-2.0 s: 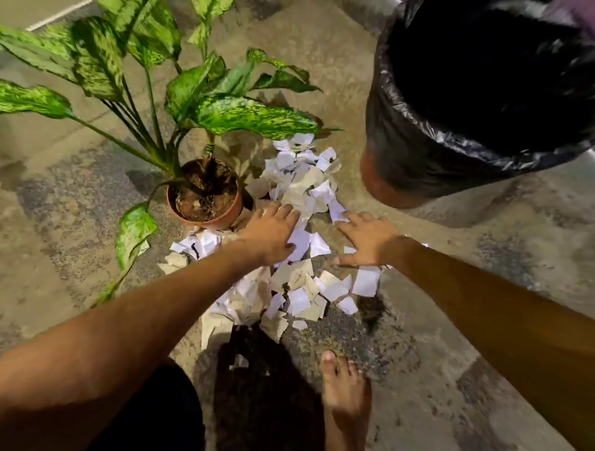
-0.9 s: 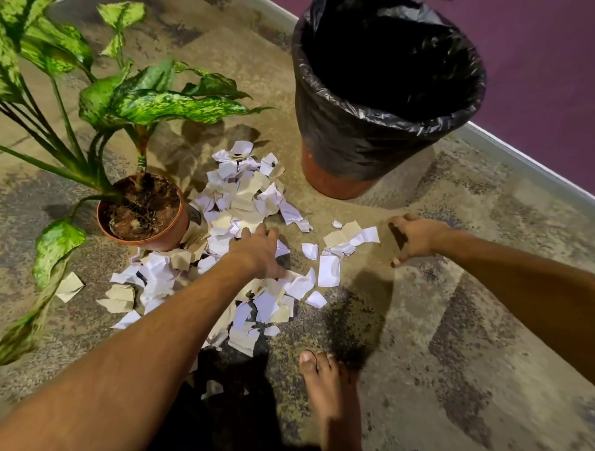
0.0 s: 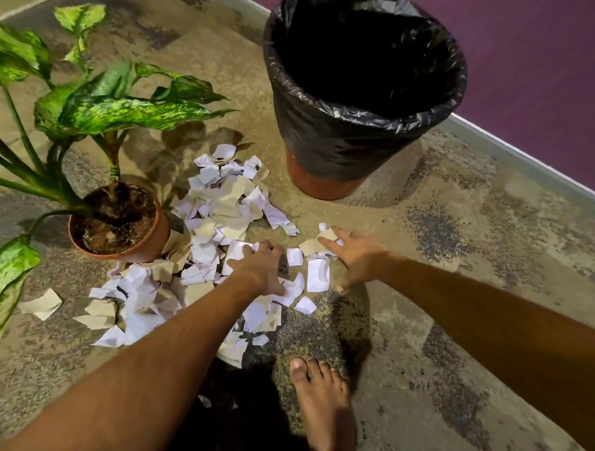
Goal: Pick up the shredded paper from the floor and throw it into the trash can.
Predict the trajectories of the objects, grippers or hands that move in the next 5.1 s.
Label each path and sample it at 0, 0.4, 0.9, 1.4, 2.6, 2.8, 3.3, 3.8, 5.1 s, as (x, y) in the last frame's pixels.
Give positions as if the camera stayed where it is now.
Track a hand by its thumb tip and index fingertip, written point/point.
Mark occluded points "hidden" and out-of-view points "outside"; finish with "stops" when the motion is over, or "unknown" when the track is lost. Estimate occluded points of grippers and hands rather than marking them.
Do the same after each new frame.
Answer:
handful of paper scraps: (319, 244) (315, 248) (310, 252) (315, 261) (347, 41) (336, 92) hidden hidden hidden
handful of paper scraps: hidden hidden (277, 283) (272, 283) (281, 147) (313, 86) (351, 92) hidden hidden
left hand: (285, 294)/(278, 247) (286, 293)/(289, 251) (271, 283)/(279, 255) (265, 288)/(267, 270) (258, 139)/(271, 147) (298, 69)/(301, 85) (359, 42)/(359, 10) (312, 197)/(310, 200) (212, 299)/(230, 278)
right hand: (339, 283)/(320, 234) (322, 267)/(313, 236) (326, 277)/(306, 245) (320, 259)/(310, 258) (363, 41)/(350, 31) (382, 60)/(362, 22) (395, 12)/outside (303, 155)/(291, 154) (282, 283)/(268, 283)

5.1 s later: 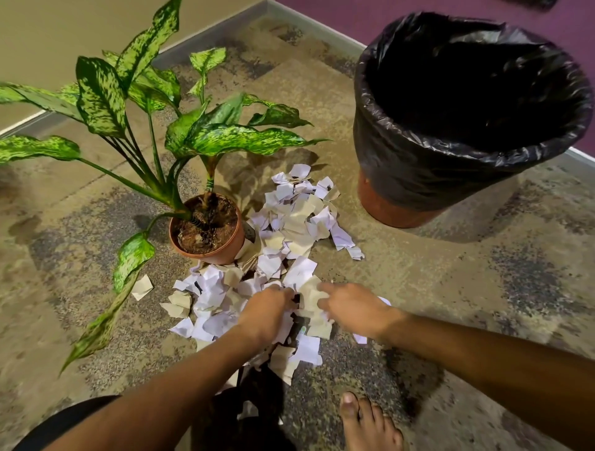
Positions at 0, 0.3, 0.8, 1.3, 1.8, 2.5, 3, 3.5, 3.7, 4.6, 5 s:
pile of torn paper scraps: (270, 260) (270, 260) (270, 260) (270, 260) (270, 260) (270, 260) (270, 260) (269, 269) (266, 268) (307, 253) (314, 249)
handful of paper scraps: (314, 302) (326, 289) (339, 211) (444, 83) hidden hidden hidden hidden hidden hidden hidden
handful of paper scraps: hidden (300, 277) (319, 275) (348, 268) (422, 125) hidden hidden hidden hidden hidden hidden
left hand: (273, 310)/(292, 292) (287, 287)/(294, 287) (310, 275)/(318, 274) (336, 270)/(348, 264) (397, 133)/(411, 124) (389, 185)/(384, 136) (259, 318)/(255, 311) (178, 292)/(150, 266) (181, 293)/(135, 266) (271, 291)/(268, 263) (240, 300)/(235, 283)
right hand: (341, 307)/(327, 304) (356, 294)/(342, 294) (367, 212)/(355, 206) (479, 81)/(462, 78) (506, 62)/(482, 61) (398, 136)/(386, 138) (274, 294)/(269, 287) (250, 389)/(202, 385) (242, 377)/(199, 381) (325, 280)/(303, 264) (272, 364)/(232, 359)

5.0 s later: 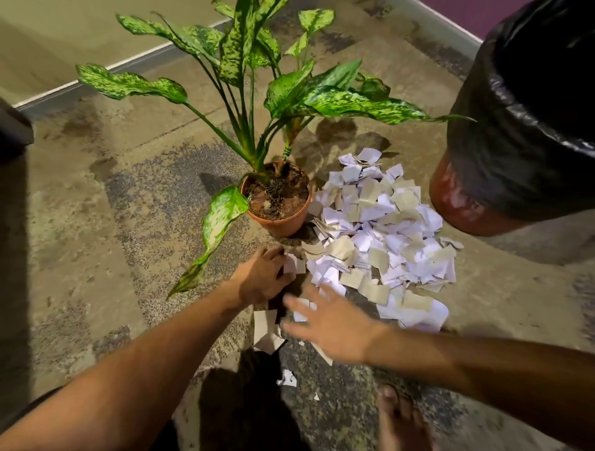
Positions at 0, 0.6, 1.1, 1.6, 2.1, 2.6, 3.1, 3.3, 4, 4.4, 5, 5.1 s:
pile of torn paper scraps: (381, 237) (372, 233) (370, 227) (395, 237) stops
handful of beige paper scraps: (268, 330) (268, 330) (267, 324) (284, 306) (307, 259) (356, 205) (557, 62) outside hidden hidden hidden hidden
handful of paper scraps: hidden hidden (294, 292) (306, 296) (336, 258) (394, 200) outside outside hidden hidden hidden hidden
left hand: (294, 272)/(289, 255) (275, 293)/(250, 258) (268, 353)/(262, 273) (279, 294)/(278, 290) (293, 270)/(294, 248) (370, 212)/(375, 211) (542, 87)/(577, 51) outside (529, 170)/(556, 110) (384, 259)/(390, 251) (320, 294)/(338, 285) (316, 296)/(339, 286)
right hand: (319, 341)/(282, 327) (318, 355)/(288, 333) (300, 317)/(261, 269) (315, 285)/(307, 283) (347, 258)/(325, 256) (398, 197)/(397, 179) outside outside (584, 121)/(565, 103) (407, 276)/(401, 260) (365, 327)/(336, 312) (366, 331)/(338, 315)

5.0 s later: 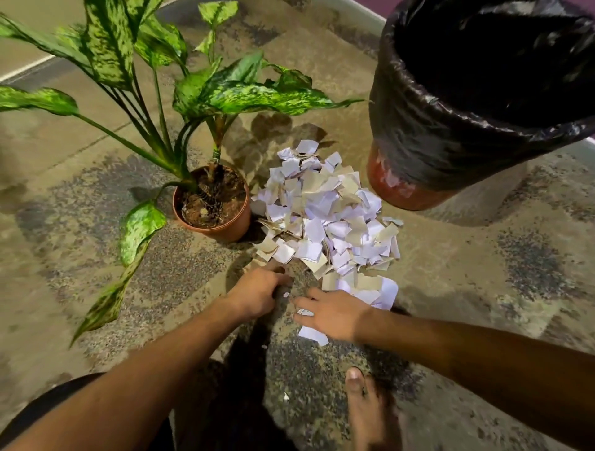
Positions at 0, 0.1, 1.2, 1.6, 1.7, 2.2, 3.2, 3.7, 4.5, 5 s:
handful of white paper scraps: (312, 330) (312, 332) (317, 281) (412, 149) (448, 105) (487, 107) hidden hidden hidden hidden
left hand: (275, 294)/(293, 281) (272, 297)/(294, 282) (303, 261)/(310, 265) (370, 188)/(377, 184) (397, 151)/(409, 144) (439, 77)/(466, 52) (257, 344)/(256, 338) (256, 340)/(260, 341) (259, 340)/(262, 343) (255, 291)/(253, 276)
right hand: (325, 317)/(295, 309) (326, 321)/(298, 311) (325, 270)/(313, 261) (426, 142)/(424, 132) (466, 106)/(461, 93) (510, 74)/(528, 23) (326, 339)/(307, 333) (317, 362)/(296, 363) (291, 387)/(283, 391) (297, 313)/(284, 309)

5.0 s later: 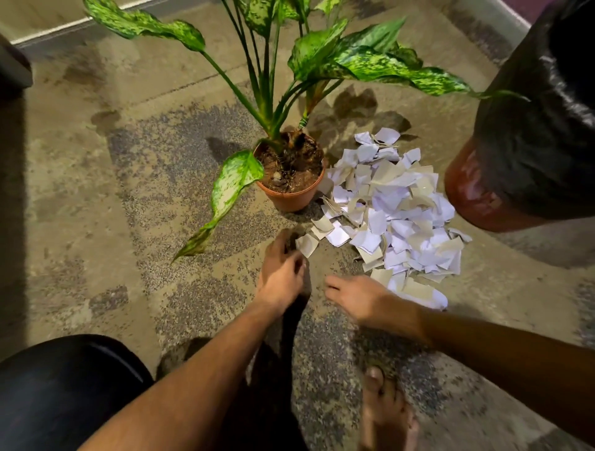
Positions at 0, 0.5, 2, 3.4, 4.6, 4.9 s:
pile of torn paper scraps: (392, 212) (390, 215) (467, 236) (418, 215) (388, 220) (388, 219)
handful of paper scraps: hidden (400, 284) outside hidden hidden hidden
left hand: (303, 265)/(305, 250) (321, 261)/(325, 261) outside (370, 239)/(385, 207) (346, 267)/(360, 237) (342, 265)/(359, 213)
right hand: (340, 298)/(327, 290) (398, 309)/(398, 259) outside (483, 336)/(497, 275) (414, 261)/(414, 204) (399, 276)/(385, 214)

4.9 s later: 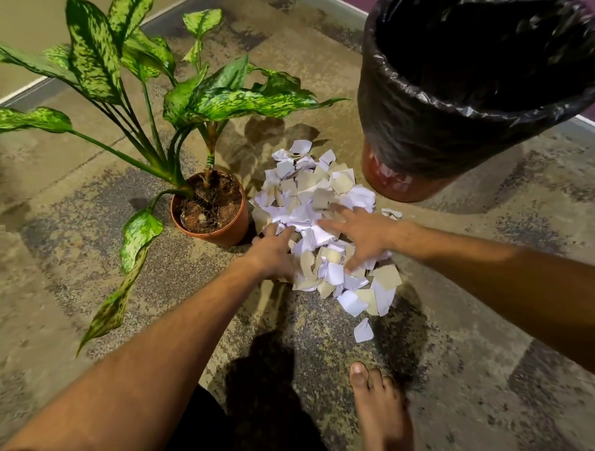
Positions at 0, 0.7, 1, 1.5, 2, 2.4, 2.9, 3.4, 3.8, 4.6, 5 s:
pile of torn paper scraps: (318, 223) (328, 233) (328, 232) (329, 233) (328, 233) (357, 254) (357, 254) (357, 254) (357, 254) (330, 238) (327, 235)
handful of paper scraps: hidden (327, 268) (325, 265) (322, 260) (323, 260) (349, 186) (468, 22) (523, 43) (522, 58) hidden hidden
left hand: (292, 279)/(293, 225) (309, 290)/(301, 242) (308, 272)/(315, 265) (292, 265)/(298, 250) (282, 257)/(298, 259) (329, 195)/(334, 180) (429, 59)/(443, 29) (445, 50)/(462, 3) (397, 214)/(413, 201) (338, 345)/(338, 279) (321, 299)/(339, 282)
right hand: (347, 271)/(317, 219) (375, 310)/(339, 256) (352, 285)/(335, 278) (365, 274)/(348, 272) (359, 274)/(350, 272) (379, 196)/(371, 193) (502, 10)/(498, 1) (520, 59)/outside (529, 60)/(514, 21) (393, 316)/(371, 254) (371, 306)/(345, 279)

